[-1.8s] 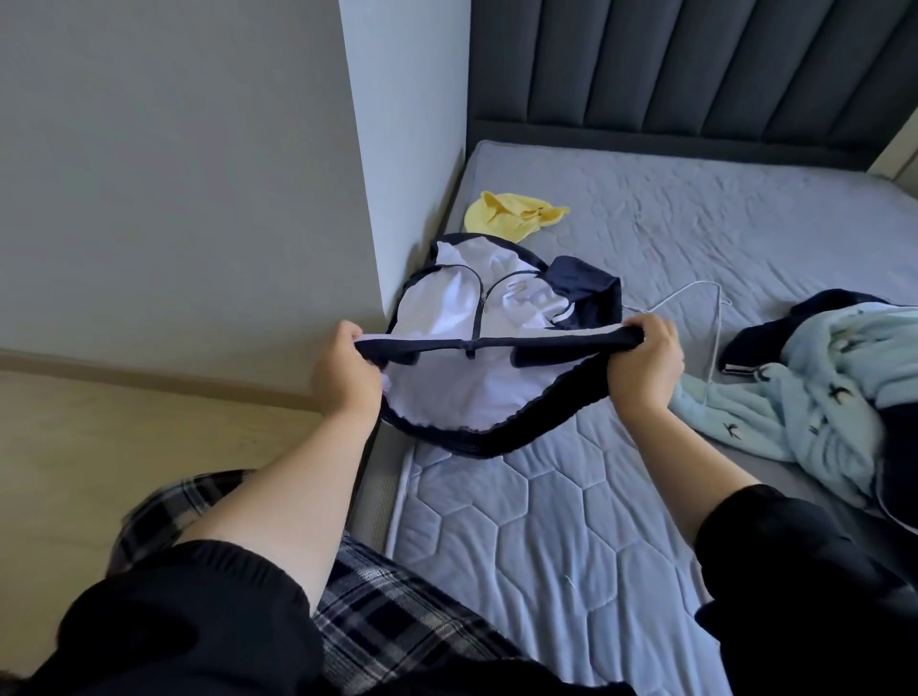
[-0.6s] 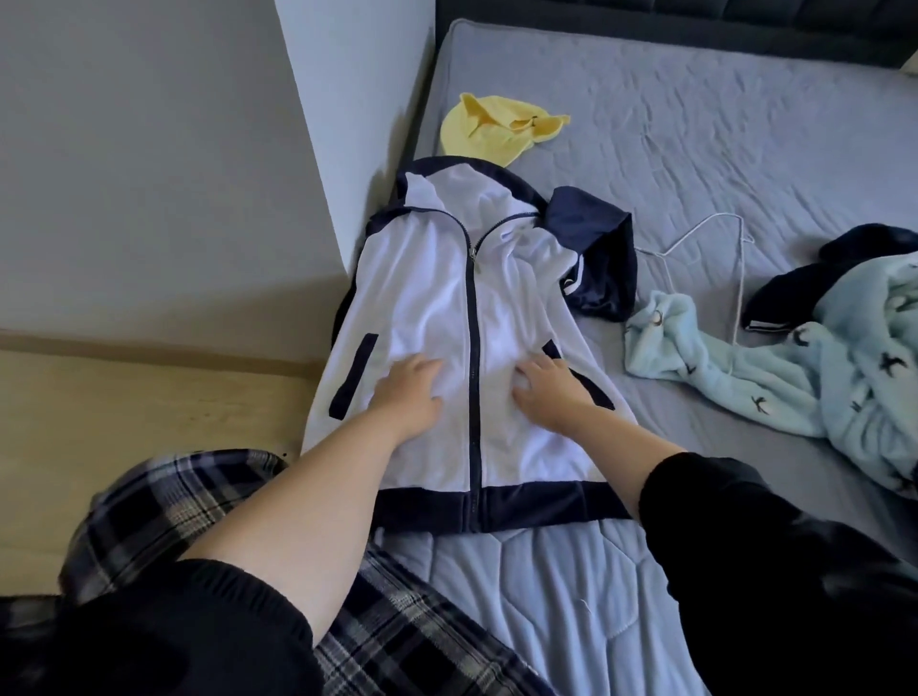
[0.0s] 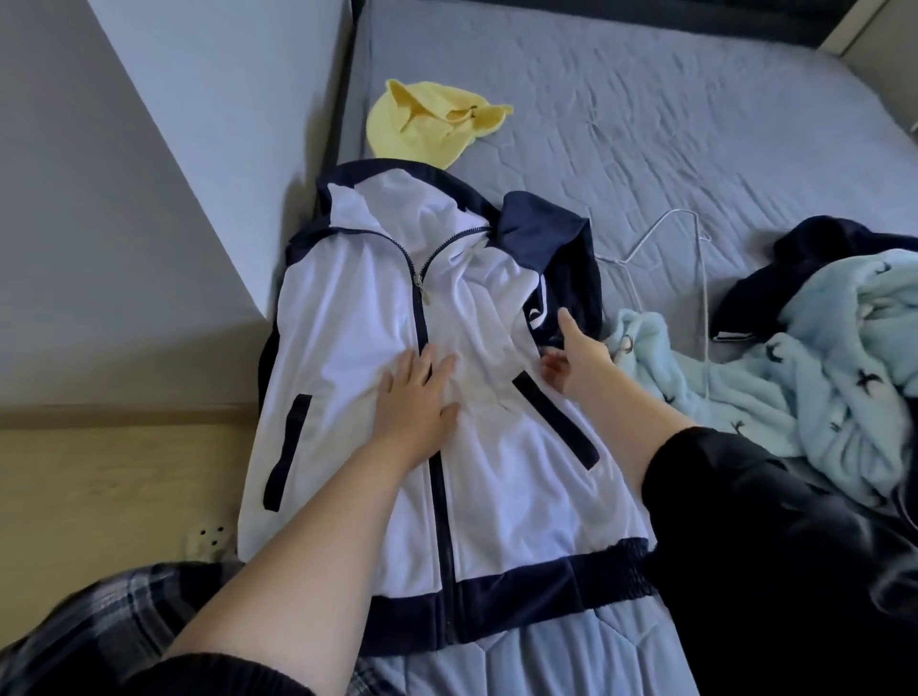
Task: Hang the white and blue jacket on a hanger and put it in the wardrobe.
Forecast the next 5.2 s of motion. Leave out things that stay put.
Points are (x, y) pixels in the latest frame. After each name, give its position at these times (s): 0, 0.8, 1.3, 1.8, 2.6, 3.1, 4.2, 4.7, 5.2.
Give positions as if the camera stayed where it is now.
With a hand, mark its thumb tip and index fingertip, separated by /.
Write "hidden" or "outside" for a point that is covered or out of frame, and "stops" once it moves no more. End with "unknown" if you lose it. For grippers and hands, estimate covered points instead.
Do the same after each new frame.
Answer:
white wire hanger: (667, 280) (667, 280) (670, 284) (661, 291) (662, 214) (508, 269) (503, 315) (504, 324) (491, 314)
left hand: (453, 397)/(449, 349) (440, 394)/(432, 350) (444, 401)/(438, 353) (458, 415)/(451, 364) (457, 427)/(451, 375) (434, 407)/(437, 376) (462, 315)/(475, 311) (460, 326)/(468, 322) (442, 307)/(448, 304)
right hand: (550, 311)/(549, 341) (525, 328)/(532, 297) (673, 336)/(693, 325) (678, 373)/(672, 383) (704, 331)/(728, 280) (550, 343)/(537, 306) (533, 407)/(516, 357) (539, 415)/(493, 375) (513, 463)/(492, 430)

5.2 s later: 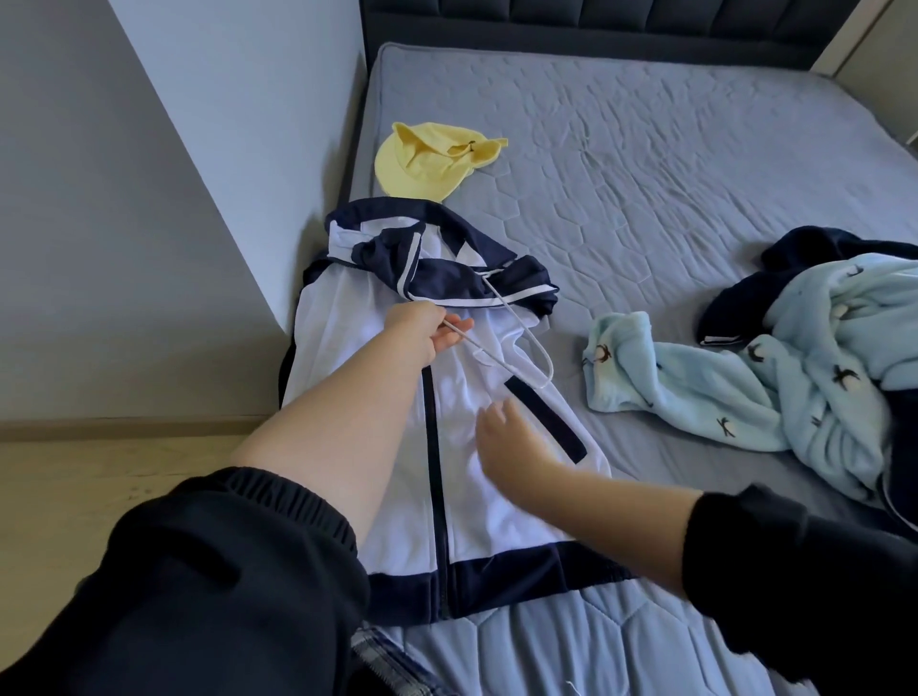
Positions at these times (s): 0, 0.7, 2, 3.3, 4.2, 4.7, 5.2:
white wire hanger: (488, 324) (515, 346) (397, 444) (427, 405) (436, 345) (461, 326) (440, 316)
left hand: (438, 316)/(444, 313) (457, 345)/(462, 354) (342, 392)/(348, 369) (352, 373)/(351, 347) (351, 332)/(361, 342) (366, 372)/(370, 355) (374, 349)/(365, 330)
right hand: (505, 456)/(486, 428) (538, 266)/(525, 258) (454, 355)/(432, 358) (482, 358)/(479, 355) (449, 335)/(466, 352) (499, 283)/(505, 289) (479, 287)/(470, 287)

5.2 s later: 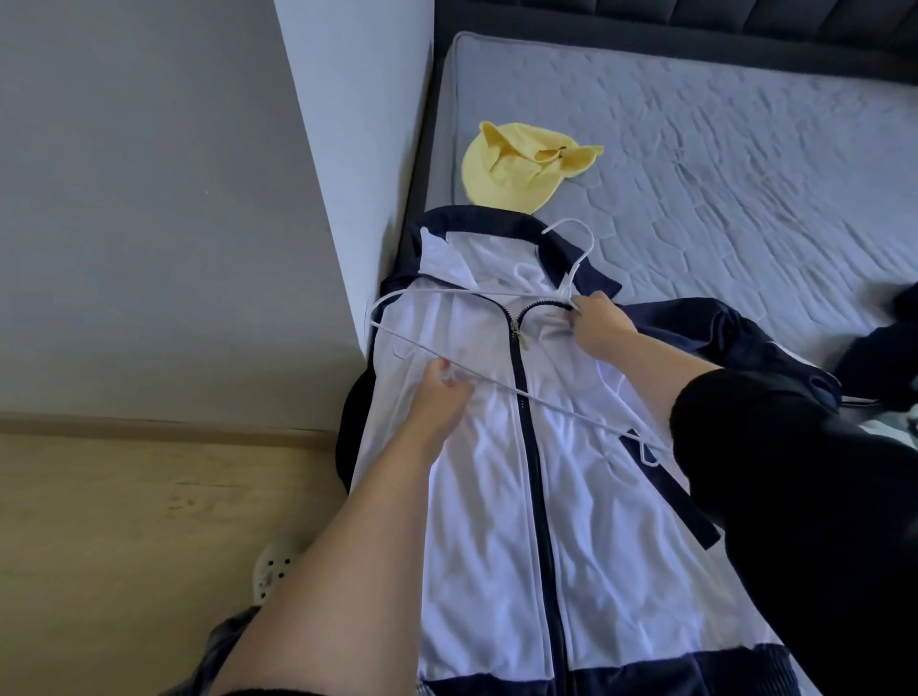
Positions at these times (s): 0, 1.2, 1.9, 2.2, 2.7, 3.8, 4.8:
white and navy zip jacket: (531, 452) (537, 468) (583, 520) (653, 618) (637, 601) (579, 575) outside
white wire hanger: (531, 347) (540, 353) (647, 259) (752, 262) (784, 247) (732, 296) (667, 331)
left hand: (465, 385)/(450, 359) (458, 386)/(467, 373) (378, 341)/(399, 310) (538, 346)/(514, 319) (440, 317)/(442, 319) (357, 279)/(378, 282) (598, 298)/(581, 184)
right hand: (582, 320)/(567, 317) (567, 313)/(594, 335) (714, 297)/(734, 284) outside/(832, 294) (848, 255)/(856, 235) (852, 254)/(809, 255) (713, 245)/(689, 264)

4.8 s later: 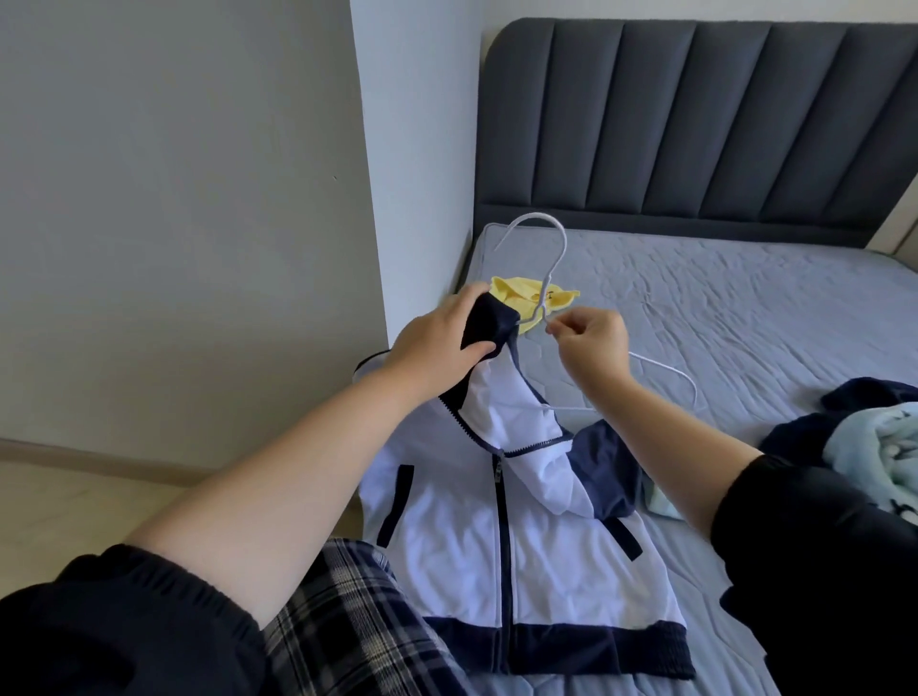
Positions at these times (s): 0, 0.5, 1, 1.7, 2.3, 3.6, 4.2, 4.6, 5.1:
white and navy zip jacket: (501, 502) (501, 507) (500, 512) (499, 510) (500, 507) (382, 393) outside outside (15, 439)
white wire hanger: (534, 362) (483, 336) (493, 331) (430, 363) (419, 379) (294, 146) outside outside outside
left hand: (491, 340)/(483, 297) (439, 325)/(428, 337) (442, 326)/(444, 335) (381, 356)/(381, 362) (345, 380)/(355, 376) (196, 131)/(193, 147) outside outside outside
right hand: (556, 325)/(546, 334) (557, 344)/(535, 348) (524, 418)/(557, 405) (570, 399)/(584, 401) (598, 382)/(598, 390) (418, 122)/(412, 117) outside outside outside

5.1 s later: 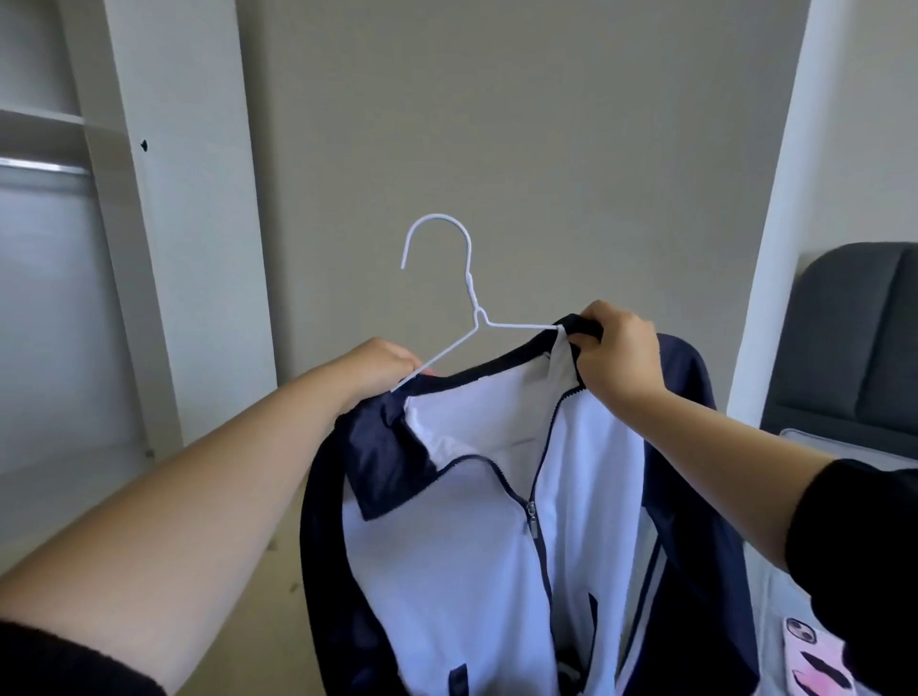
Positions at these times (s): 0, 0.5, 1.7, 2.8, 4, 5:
white and navy zip jacket: (524, 531) (510, 541) (502, 585) (529, 614) (752, 436) outside
white wire hanger: (491, 362) (514, 364) (536, 401) (530, 437) (836, 97) outside
left hand: (423, 372)/(437, 380) (427, 358)/(419, 378) (450, 392)/(451, 392) (469, 433)/(453, 430) (644, 110)/(635, 134) (844, 430)/(833, 440)
right hand: (585, 330)/(577, 333) (627, 333)/(640, 353) (615, 396)/(630, 413) (590, 437)/(589, 435) outside outside

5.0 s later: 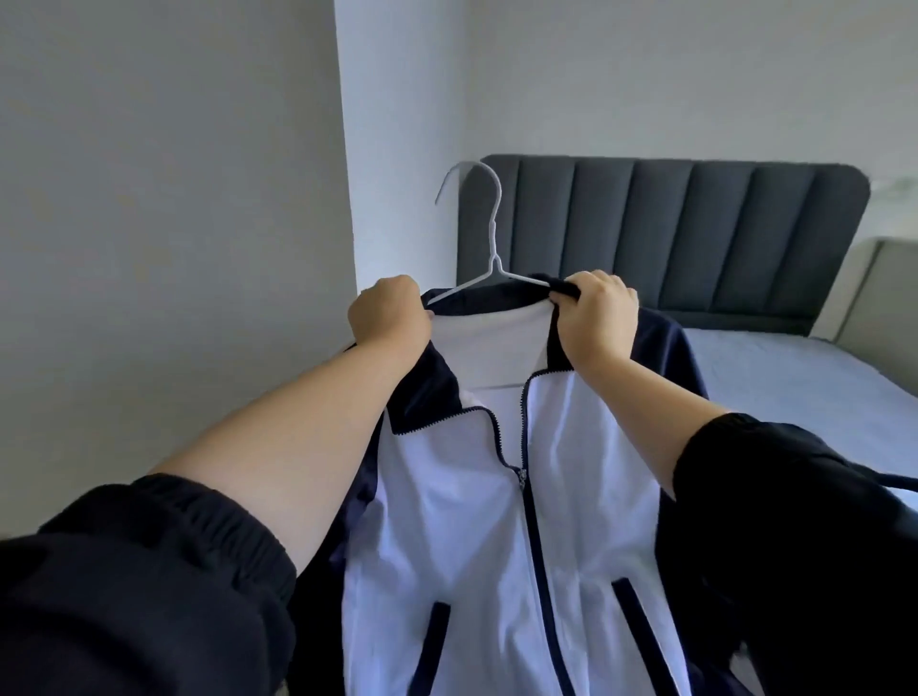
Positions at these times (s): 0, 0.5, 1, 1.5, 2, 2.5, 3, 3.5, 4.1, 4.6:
white and navy zip jacket: (526, 502) (520, 561) (524, 589) (521, 582) (520, 577) (518, 573) (516, 577) (515, 583) (525, 597) (510, 568)
white wire hanger: (496, 306) (494, 408) (455, 429) (455, 429) (455, 429) (455, 429) (455, 429) (455, 429) (455, 429) (477, 426)
left hand: (417, 306)/(406, 316) (469, 435)/(456, 392) (499, 558)/(478, 517) (503, 569)/(495, 520) (502, 571)/(506, 537) (485, 495)/(482, 493) (491, 495)/(474, 503) (472, 531)/(460, 536) (472, 539)/(458, 542) (436, 473)/(433, 453)
right hand: (562, 284)/(565, 286) (544, 412)/(548, 400) (508, 536)/(522, 538) (531, 497)/(527, 501) (516, 463)/(509, 451) (508, 452)/(503, 455) (521, 459)/(515, 459) (505, 430)/(503, 433) (521, 462)/(529, 471) (526, 433)/(534, 437)

